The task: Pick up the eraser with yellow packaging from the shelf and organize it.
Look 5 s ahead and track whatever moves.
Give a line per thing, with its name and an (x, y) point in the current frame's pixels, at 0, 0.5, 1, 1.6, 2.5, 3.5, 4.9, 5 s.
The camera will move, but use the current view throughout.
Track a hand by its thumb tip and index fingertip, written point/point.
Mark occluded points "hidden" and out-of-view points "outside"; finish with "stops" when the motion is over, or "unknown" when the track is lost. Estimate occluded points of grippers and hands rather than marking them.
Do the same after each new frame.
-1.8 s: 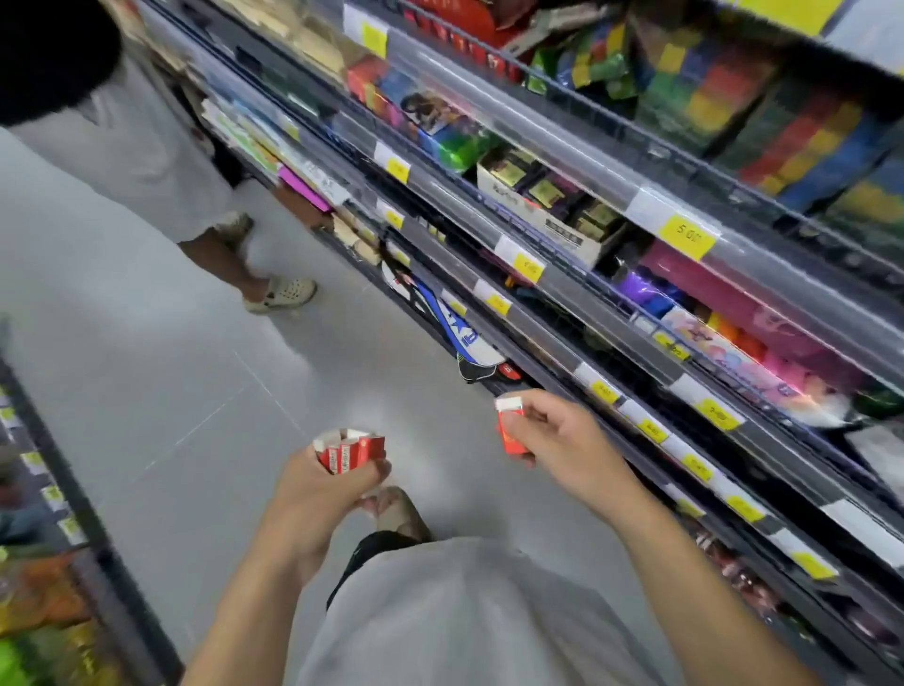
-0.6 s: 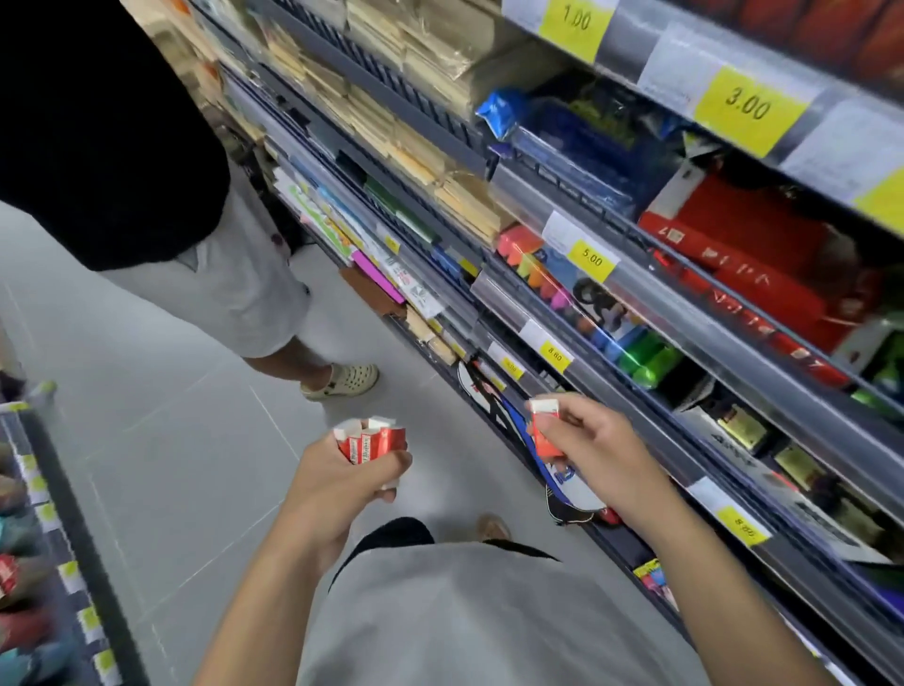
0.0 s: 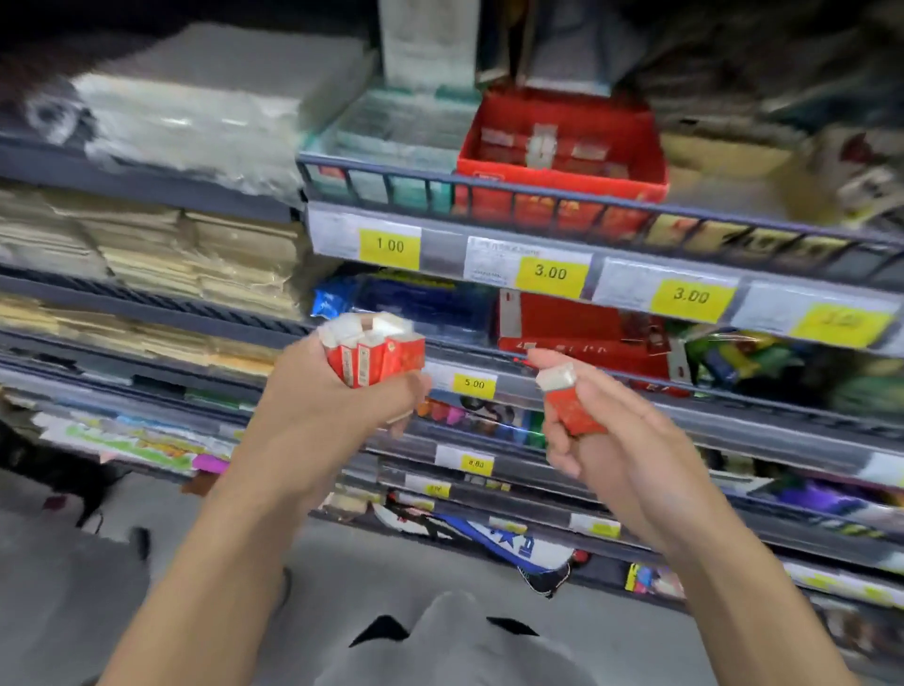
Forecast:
red and white eraser: (569, 400) (688, 109) (589, 159) hidden hidden hidden hidden hidden
bunch of red and white erasers: (371, 352) (436, 103) (416, 80) (440, 65) (397, 78) (371, 80) (419, 105) (403, 106)
red and white eraser: hidden hidden hidden hidden outside (503, 143) hidden hidden
red and white eraser: hidden hidden hidden hidden hidden hidden (531, 82) (558, 72)
left hand: (424, 385)/(414, 357) (504, 150)/(479, 126) (483, 121)/(458, 107) (519, 97)/(503, 79) (469, 85)/(456, 92) (441, 85)/(425, 82) (497, 107)/(469, 102) (477, 107)/(443, 101)
right hand: (572, 386)/(531, 361) (672, 107)/(668, 88) (572, 153)/(572, 129) (507, 102)/(484, 8) (558, 7)/(560, 26) (508, 145)/(502, 116) (566, 85)/(561, 44) (583, 70)/(590, 49)

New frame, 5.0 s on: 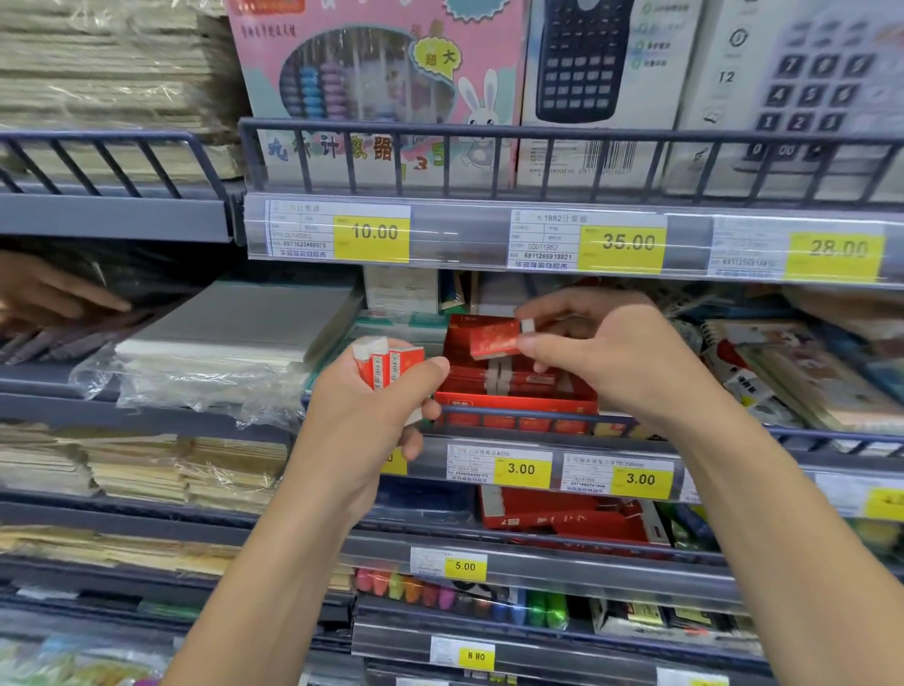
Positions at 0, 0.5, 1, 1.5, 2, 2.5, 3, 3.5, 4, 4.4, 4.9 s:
bunch of red and white erasers: (388, 366) (388, 358) (406, 364) (391, 367) (381, 356) (390, 355) (415, 369) (402, 357) (366, 343) (360, 347) (393, 373)
red and white eraser: (500, 338) (466, 377) hidden hidden hidden hidden hidden hidden hidden hidden hidden
red and white eraser: hidden hidden (430, 376) (472, 360) (519, 351) (525, 381) (523, 382) hidden hidden hidden hidden
red and white eraser: hidden hidden hidden hidden hidden hidden (433, 370) (444, 354) (485, 377) (465, 390) (466, 394)
left hand: (444, 364)/(418, 357) (439, 349)/(419, 357) (434, 329)/(455, 362) (444, 343)/(452, 372) (427, 343)/(412, 366) (415, 342)/(426, 363) (433, 346)/(450, 356) (437, 332)/(462, 341) (389, 344)/(379, 348) (381, 353)/(377, 353) (404, 345)/(407, 357)
right hand: (517, 338)/(519, 322) (474, 381)/(475, 362) (466, 354)/(447, 336) (475, 364)/(488, 335) (523, 348)/(524, 330) (526, 382)/(526, 363) (501, 356)/(497, 344) (450, 372)/(444, 336) (489, 363)/(491, 361) (461, 377)/(469, 375) (472, 385)/(468, 375)

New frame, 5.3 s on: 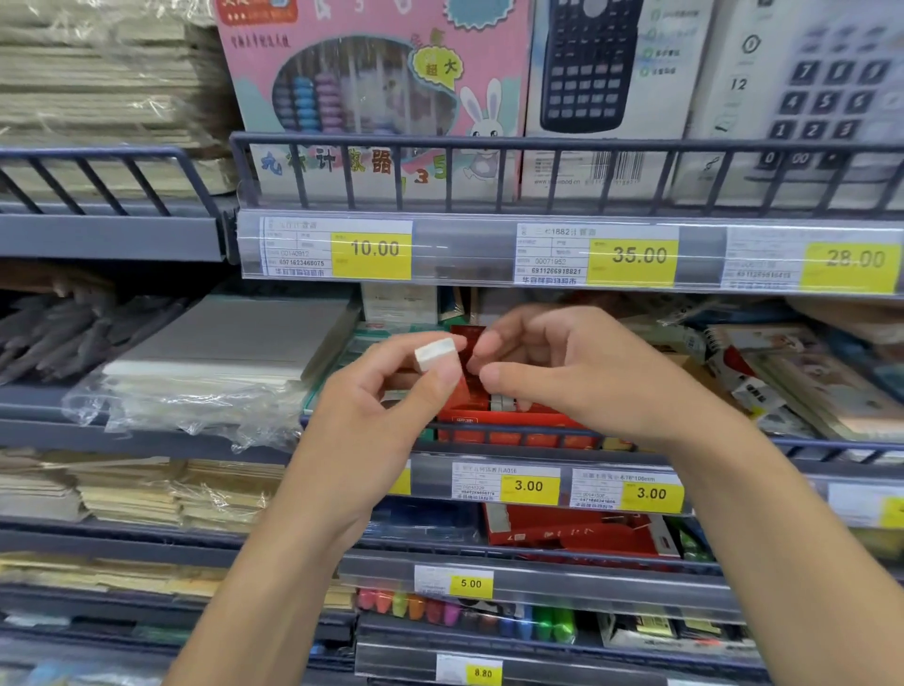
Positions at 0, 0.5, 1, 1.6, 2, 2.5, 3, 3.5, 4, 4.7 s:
bunch of red and white erasers: (444, 371) (538, 376) (535, 406) (536, 408) (536, 408) hidden hidden hidden hidden hidden
left hand: (453, 356)/(461, 336) (477, 383)/(472, 375) (491, 416)/(485, 405) (473, 395)/(459, 377) (474, 396)/(463, 390) (437, 396)/(445, 377) outside outside outside outside
right hand: (482, 374)/(481, 362) (558, 357)/(552, 361) (528, 388)/(557, 395) (512, 346)/(551, 364) (521, 360)/(547, 374) (516, 350)/(533, 357) outside outside outside outside

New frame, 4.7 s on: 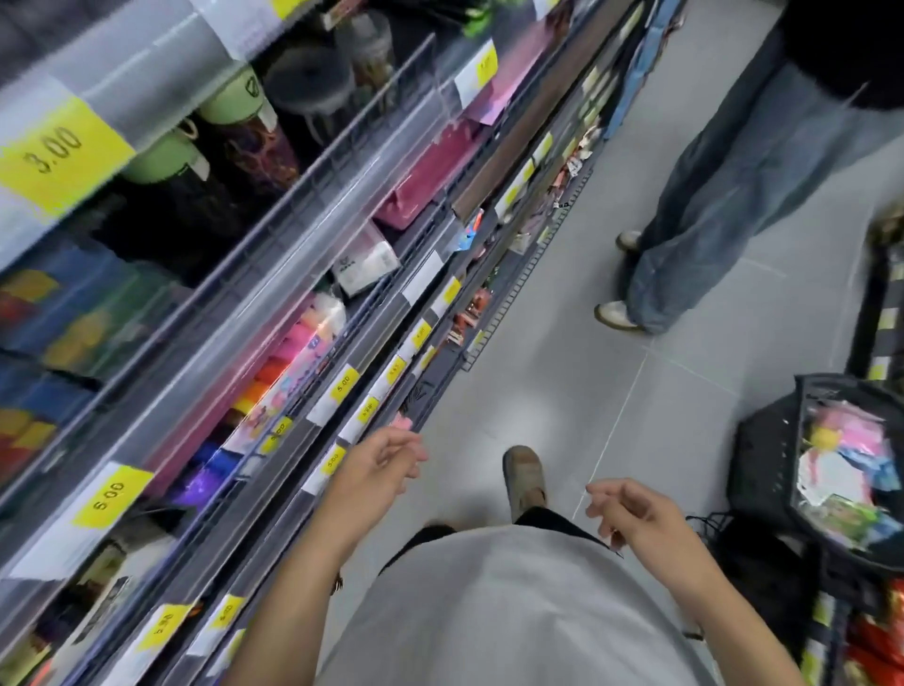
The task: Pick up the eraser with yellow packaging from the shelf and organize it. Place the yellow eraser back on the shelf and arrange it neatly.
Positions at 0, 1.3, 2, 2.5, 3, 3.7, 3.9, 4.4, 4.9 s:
left hand: (410, 449)/(422, 443) outside outside outside outside outside outside outside outside
right hand: (601, 500)/(587, 497) outside outside outside outside outside outside outside outside

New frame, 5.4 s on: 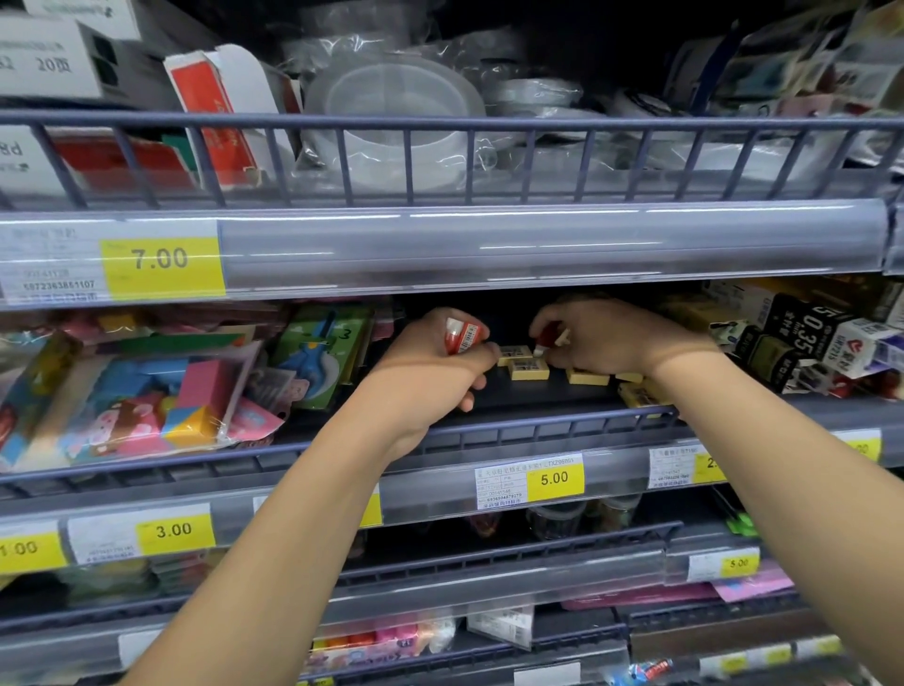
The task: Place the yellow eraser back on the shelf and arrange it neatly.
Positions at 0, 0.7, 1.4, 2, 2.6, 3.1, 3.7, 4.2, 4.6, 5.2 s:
bunch of red and white erasers: (462, 337) (463, 337) (457, 334) (460, 326) (454, 331) (451, 330) (442, 319) (449, 328) (451, 330) (422, 330)
yellow eraser: (513, 355) (513, 355) (513, 355) (513, 355) (513, 355) (509, 361) (474, 316) (476, 332) (479, 335) (458, 328)
yellow eraser: (528, 369) (528, 369) (525, 371) (500, 328) hidden hidden hidden hidden hidden hidden
yellow eraser: hidden hidden hidden hidden hidden hidden hidden (566, 357) (567, 357) (547, 333)
left hand: (492, 342)/(485, 332) (496, 358)/(487, 338) (484, 354)/(478, 335) (490, 355)/(496, 321) (488, 359)/(485, 327) (493, 348)/(479, 330) (510, 319)/(493, 313) (492, 354)/(493, 330) (492, 358)/(489, 341) (485, 350)/(470, 329)
right hand: (539, 355)/(528, 333) (475, 393)/(474, 328) (526, 370)/(517, 355) (501, 356)/(493, 322) (520, 334)/(512, 318) (520, 364)/(507, 351) (484, 351)/(485, 314) (578, 345)/(555, 322) (571, 354)/(553, 333) (553, 332)/(534, 308)

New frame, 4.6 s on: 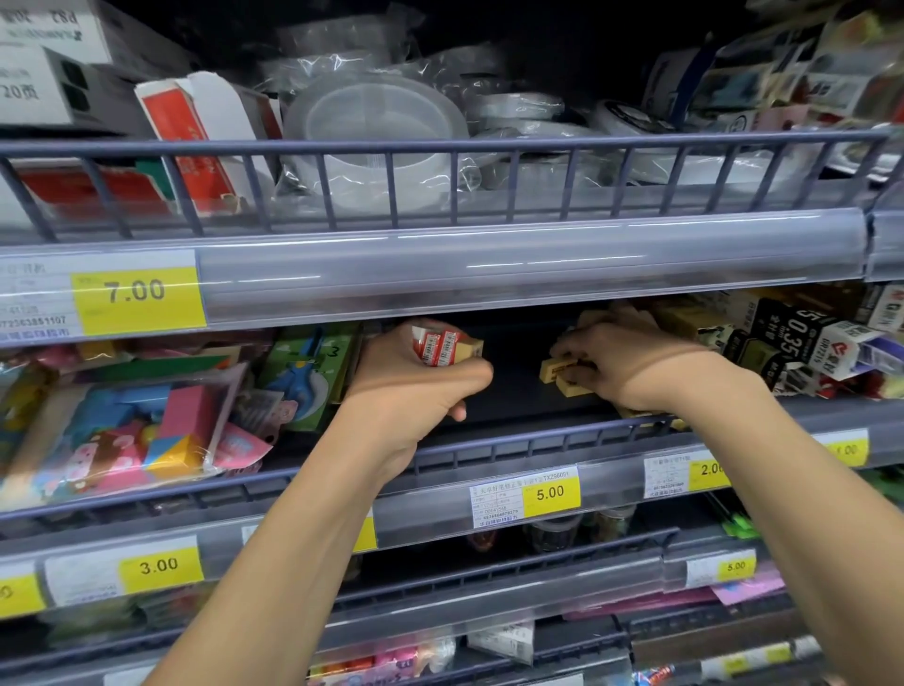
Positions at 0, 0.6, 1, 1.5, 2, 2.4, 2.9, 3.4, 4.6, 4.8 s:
bunch of red and white erasers: (441, 347) (411, 351) (385, 597) outside outside hidden outside outside outside outside
yellow eraser: (469, 351) (446, 348) (420, 597) outside outside outside outside outside outside outside
yellow eraser: (558, 368) (538, 349) (535, 604) outside outside outside outside outside outside outside
left hand: (484, 374)/(480, 356) (476, 369)/(460, 348) (444, 636)/(436, 575) outside outside outside outside outside outside outside
right hand: (562, 365)/(544, 344) (543, 347)/(523, 323) (540, 604)/(525, 572) outside outside outside outside outside outside outside

